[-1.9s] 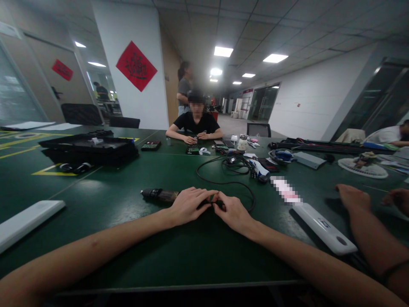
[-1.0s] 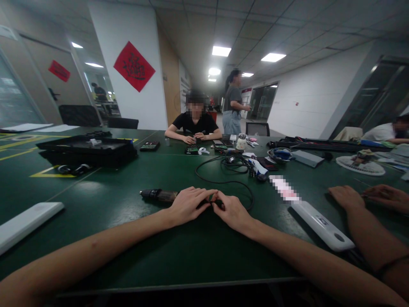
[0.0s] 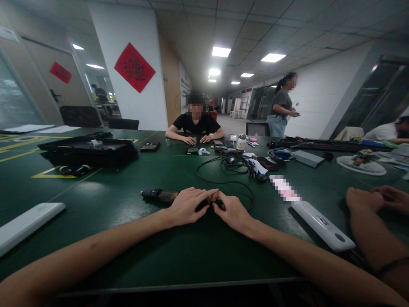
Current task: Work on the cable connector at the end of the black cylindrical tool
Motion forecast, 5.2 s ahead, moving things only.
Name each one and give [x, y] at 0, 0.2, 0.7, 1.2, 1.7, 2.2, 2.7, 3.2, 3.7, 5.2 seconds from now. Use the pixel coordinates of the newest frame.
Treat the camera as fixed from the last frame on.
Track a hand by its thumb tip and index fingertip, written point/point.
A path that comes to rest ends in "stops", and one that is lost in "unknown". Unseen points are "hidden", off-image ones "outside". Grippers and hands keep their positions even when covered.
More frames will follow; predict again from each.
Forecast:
black cylindrical electric screwdriver: [171, 199] [171, 199] [171, 199] [171, 199] [171, 199] [171, 199] [171, 199] [171, 199] [171, 198] [111, 179]
black power cable with connector: [220, 204] [220, 204] [220, 204] [220, 204] [220, 204] [220, 204] [220, 204] [220, 204] [220, 204] [168, 186]
left hand: [208, 205]/[217, 190] [208, 205]/[217, 190] [208, 205]/[217, 191] [208, 205]/[217, 190] [208, 205]/[217, 190] [208, 205]/[217, 190] [208, 205]/[216, 191] [208, 205]/[216, 190] [210, 205]/[215, 193] [157, 176]/[158, 171]

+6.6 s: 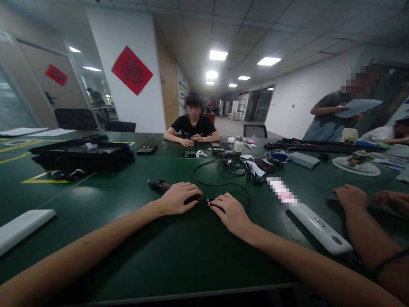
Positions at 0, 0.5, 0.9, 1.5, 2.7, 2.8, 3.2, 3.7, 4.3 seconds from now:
black cylindrical electric screwdriver: [170, 190] [165, 201] stops
left hand: [199, 203]/[203, 196] [203, 208]/[206, 203] stops

